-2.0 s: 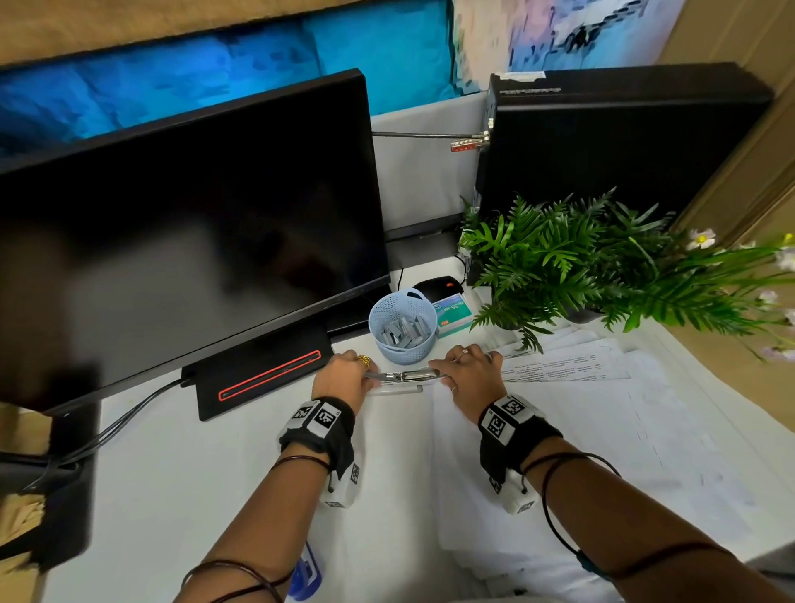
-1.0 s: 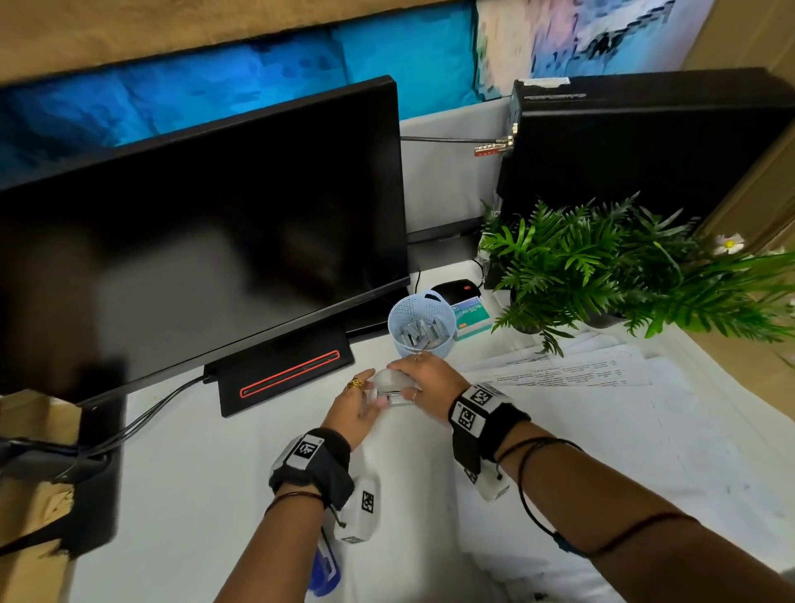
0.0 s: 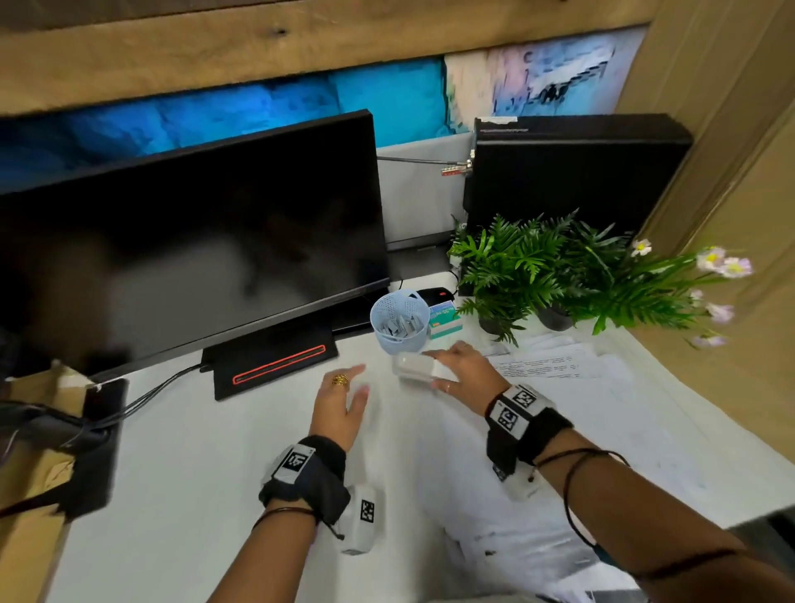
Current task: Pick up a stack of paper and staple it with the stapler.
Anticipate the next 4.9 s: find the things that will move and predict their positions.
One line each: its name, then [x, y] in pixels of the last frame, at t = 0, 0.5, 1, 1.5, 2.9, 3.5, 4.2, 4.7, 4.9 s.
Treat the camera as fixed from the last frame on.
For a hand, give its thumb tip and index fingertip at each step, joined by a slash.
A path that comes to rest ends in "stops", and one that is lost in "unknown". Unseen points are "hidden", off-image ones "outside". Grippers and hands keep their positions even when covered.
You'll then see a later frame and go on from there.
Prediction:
grey stapler: [425, 369] [553, 420] [617, 488] outside [624, 564] [628, 570] [580, 579] outside outside
blank white paper stack: [515, 454] [510, 443] [512, 489] [449, 563] outside [496, 601] outside outside outside
left hand: [363, 385]/[364, 367] [475, 534]/[474, 456] [445, 511]/[436, 498] [295, 553]/[307, 585] [453, 555]/[446, 518] [453, 563]/[466, 535] [467, 588]/[482, 567] [490, 597]/[491, 567] [487, 595]/[497, 578]
right hand: [434, 381]/[424, 349] [558, 414]/[554, 420] [610, 502]/[617, 469] outside/[633, 556] [633, 597]/[639, 540] [668, 537]/[648, 506] [595, 514]/[585, 534] [563, 577]/[537, 552] [581, 589]/[543, 551]

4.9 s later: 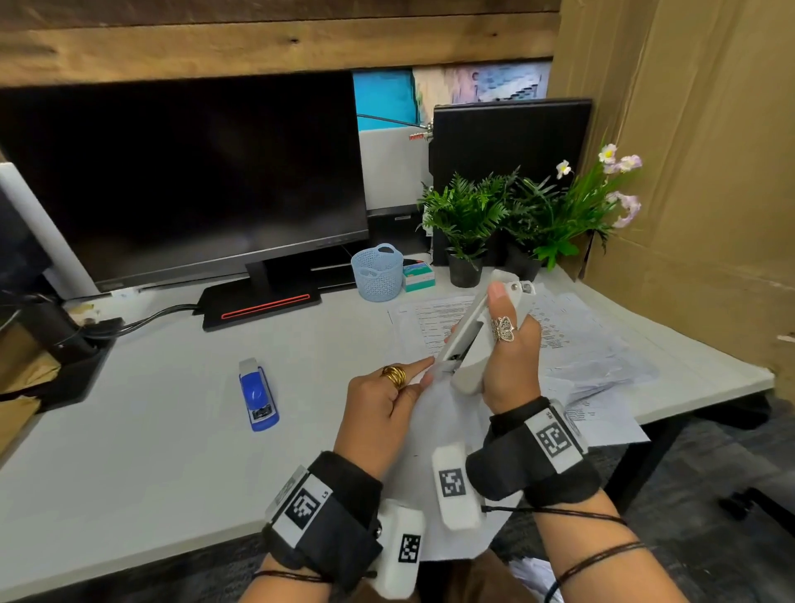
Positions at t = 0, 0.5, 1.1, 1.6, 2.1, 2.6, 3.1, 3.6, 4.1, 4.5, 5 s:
grey stapler: [482, 333] [474, 339] [450, 338] [364, 373] [343, 386] [343, 380] stops
blank white paper stack: [435, 448] [429, 454] [412, 466] [328, 514] [291, 557] [325, 493] [418, 481] [492, 479] [600, 529] outside outside
left hand: [427, 376]/[434, 351] [412, 377]/[422, 359] [395, 377]/[402, 368] [292, 405]/[291, 417] [252, 435]/[263, 425] [265, 397]/[278, 394] [392, 440]/[392, 426] [463, 451]/[461, 444] [570, 442]/[550, 404] [561, 431]/[548, 387] [560, 430]/[548, 386]
right hand: [487, 283]/[468, 306] [484, 290]/[465, 308] [449, 280]/[437, 293] [337, 346]/[345, 350] [326, 360]/[353, 364] [312, 427]/[312, 409] [452, 422]/[445, 422] [527, 443]/[521, 449] [654, 513]/[618, 507] [600, 555]/[577, 553] [581, 561]/[565, 563]

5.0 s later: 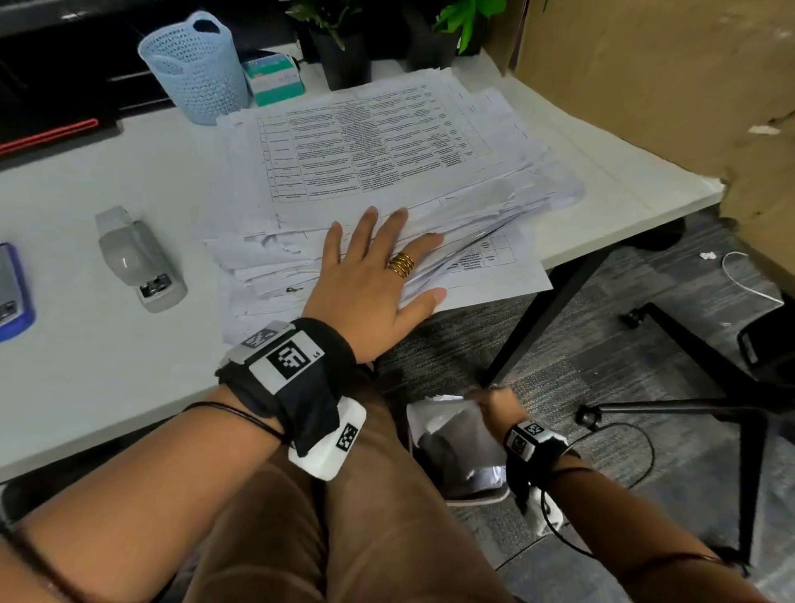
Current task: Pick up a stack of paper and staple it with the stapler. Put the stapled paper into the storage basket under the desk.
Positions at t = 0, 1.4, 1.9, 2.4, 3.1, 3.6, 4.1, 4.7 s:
grey stapler: [139, 260] [139, 260] [139, 260] [139, 260] [127, 244] [117, 232] [112, 212] [131, 100]
printed paper stack: [360, 149] [331, 169] [310, 188] [322, 147] [169, 365] [99, 440] [79, 430] [108, 392]
left hand: [440, 288]/[436, 229] [352, 244]/[346, 238] [359, 287]/[364, 266] [206, 160]/[157, 88] outside outside outside outside
right hand: [480, 399]/[466, 401] [436, 199]/[453, 218] [432, 191]/[455, 197] [444, 145]/[457, 74] [279, 255]/[231, 244] [92, 223]/[174, 206] [98, 228]/[136, 231] [83, 121]/[111, 49]

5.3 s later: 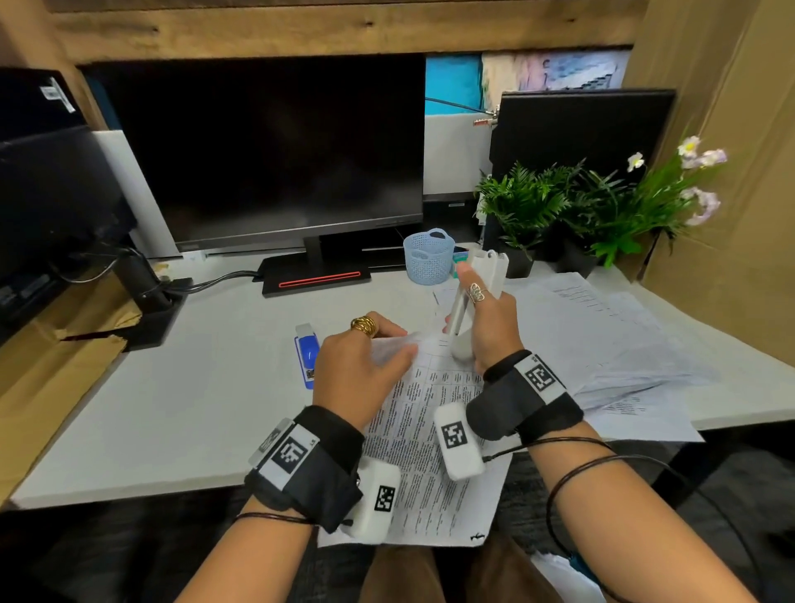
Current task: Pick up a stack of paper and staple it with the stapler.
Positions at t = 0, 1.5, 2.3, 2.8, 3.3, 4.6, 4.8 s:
grey stapler: [476, 302] [416, 360] stops
printed paper stack: [416, 441] [355, 504] [463, 461] [511, 470] [598, 527] [564, 602] outside
left hand: [414, 338]/[405, 342] [344, 384]/[354, 388] [438, 387]/[432, 390] [481, 408]/[478, 405] [600, 421]/[594, 394] [605, 418]/[595, 380] [604, 418]/[593, 381]
right hand: [455, 260]/[451, 276] [398, 344]/[424, 353] [491, 373]/[481, 385] [535, 400]/[526, 408] [665, 516]/[648, 510] [590, 594]/[586, 582] [571, 582]/[581, 581]

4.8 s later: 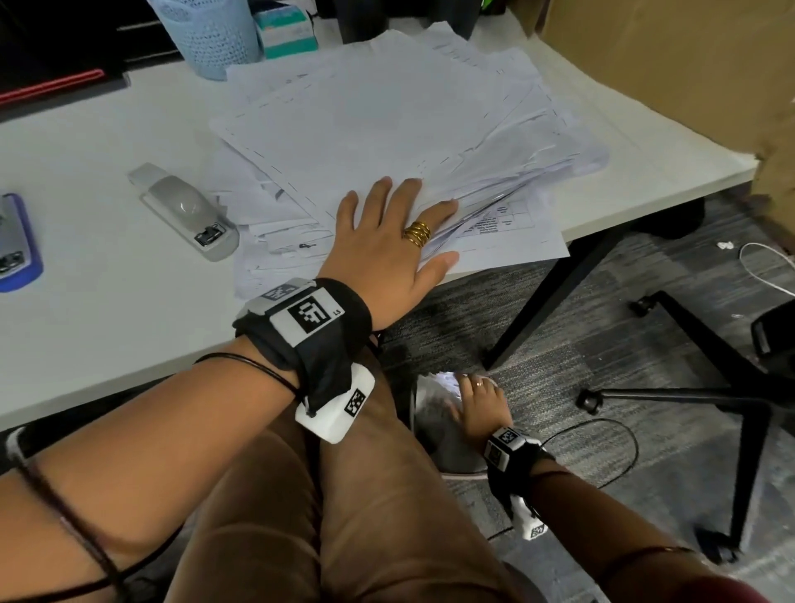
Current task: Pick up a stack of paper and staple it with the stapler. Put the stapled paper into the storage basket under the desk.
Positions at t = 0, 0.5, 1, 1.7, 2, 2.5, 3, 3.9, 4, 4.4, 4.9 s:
grey stapler: [184, 211] [184, 211] [184, 211] [184, 211] hidden hidden hidden outside outside [19, 120] outside
printed paper stack: [437, 425] [454, 467] hidden hidden hidden hidden hidden hidden hidden hidden hidden
blank white paper stack: [373, 122] [373, 122] [382, 138] [409, 127] [309, 54] [35, 302] outside [91, 427] [95, 425] [97, 423] [97, 435]
left hand: [449, 249]/[448, 197] [441, 242]/[406, 179] [359, 228]/[352, 243] [310, 214]/[315, 160] outside outside outside outside outside outside/[32, 234] outside/[40, 232]
right hand: [445, 403]/[459, 395] [479, 287]/[478, 291] [436, 177]/[446, 202] [492, 161]/[503, 106] [463, 63]/[445, 5] [278, 151]/[243, 144] [204, 259]/[199, 194] outside outside/[23, 28] outside/[27, 33] outside

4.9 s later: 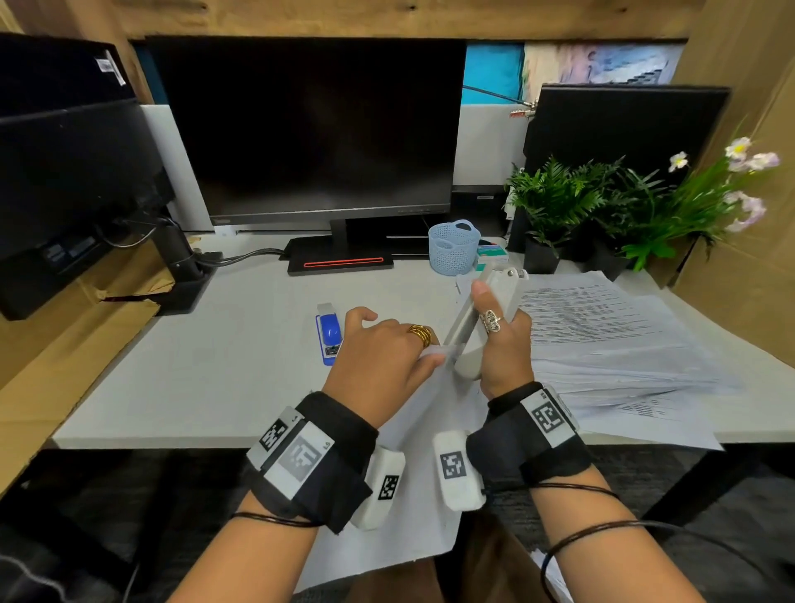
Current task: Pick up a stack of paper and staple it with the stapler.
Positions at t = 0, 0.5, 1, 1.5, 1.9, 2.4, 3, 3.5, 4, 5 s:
grey stapler: [481, 321] [490, 325] [464, 312] [420, 347] [425, 351] [431, 357] stops
blank white paper stack: [412, 463] [411, 463] [378, 469] [363, 497] [394, 422] [474, 439] [605, 495] [629, 590] [591, 588] outside
left hand: [445, 348]/[431, 349] [446, 354]/[434, 355] [391, 355]/[386, 357] [369, 370]/[360, 362] [376, 349]/[375, 350] [454, 366]/[456, 370] [616, 447]/[610, 446] [640, 450]/[639, 389] [633, 473]/[637, 389] [629, 474]/[637, 389]
right hand: [471, 283]/[468, 285] [489, 286]/[479, 288] [450, 295]/[477, 299] [414, 343]/[432, 344] [415, 356]/[410, 340] [522, 375]/[502, 378] [637, 483]/[612, 454] [699, 556]/[685, 564] [660, 591]/[650, 586] [625, 597]/[611, 584]

